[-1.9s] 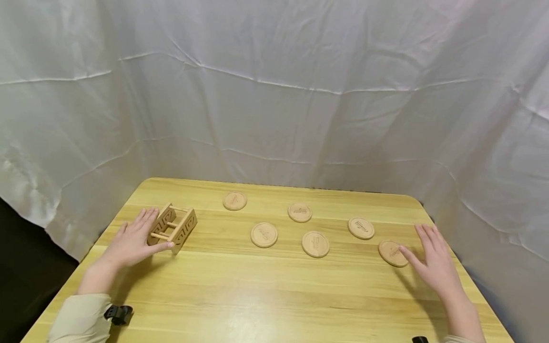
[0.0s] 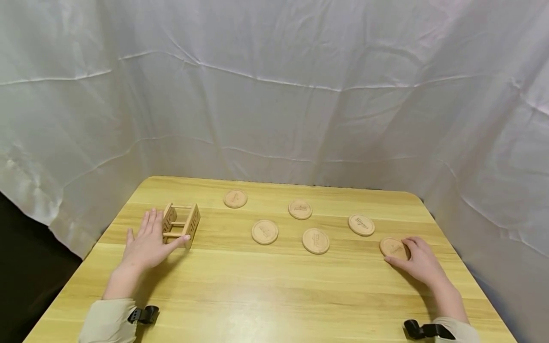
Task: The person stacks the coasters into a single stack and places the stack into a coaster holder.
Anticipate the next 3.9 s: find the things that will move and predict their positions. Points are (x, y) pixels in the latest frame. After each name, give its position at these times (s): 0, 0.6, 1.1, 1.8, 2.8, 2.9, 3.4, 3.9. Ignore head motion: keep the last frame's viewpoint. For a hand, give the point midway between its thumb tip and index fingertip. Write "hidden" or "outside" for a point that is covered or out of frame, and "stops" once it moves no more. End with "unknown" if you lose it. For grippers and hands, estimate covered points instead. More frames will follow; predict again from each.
round wooden coaster: (394, 249) (392, 243) (386, 236) (349, 231) (317, 237) stops
right hand: (395, 250) (394, 243) (388, 236) (351, 233) (318, 237) stops

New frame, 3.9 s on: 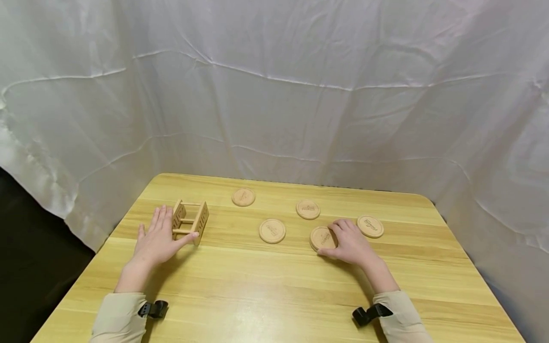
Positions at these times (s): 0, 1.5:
right hand: (324, 239) (321, 226)

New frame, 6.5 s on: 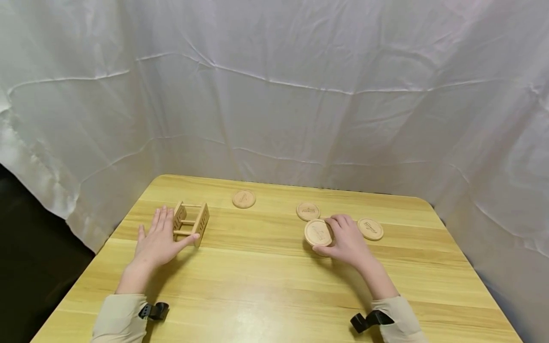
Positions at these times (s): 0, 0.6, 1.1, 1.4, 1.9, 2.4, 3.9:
right hand: (321, 234) (329, 239) (329, 240) (328, 240) (328, 240) (327, 240) (309, 211)

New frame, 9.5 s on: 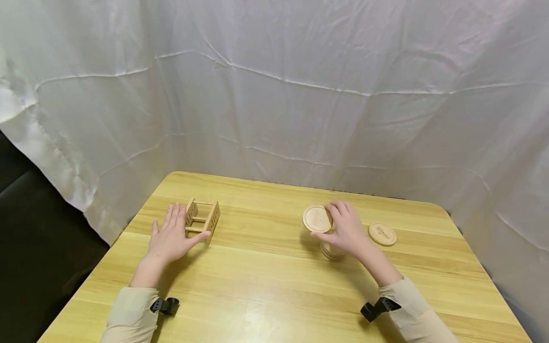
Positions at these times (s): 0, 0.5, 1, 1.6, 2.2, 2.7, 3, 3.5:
round wooden coaster: (317, 219) (335, 232) (339, 240) stops
right hand: (321, 221) (337, 234) (341, 240) stops

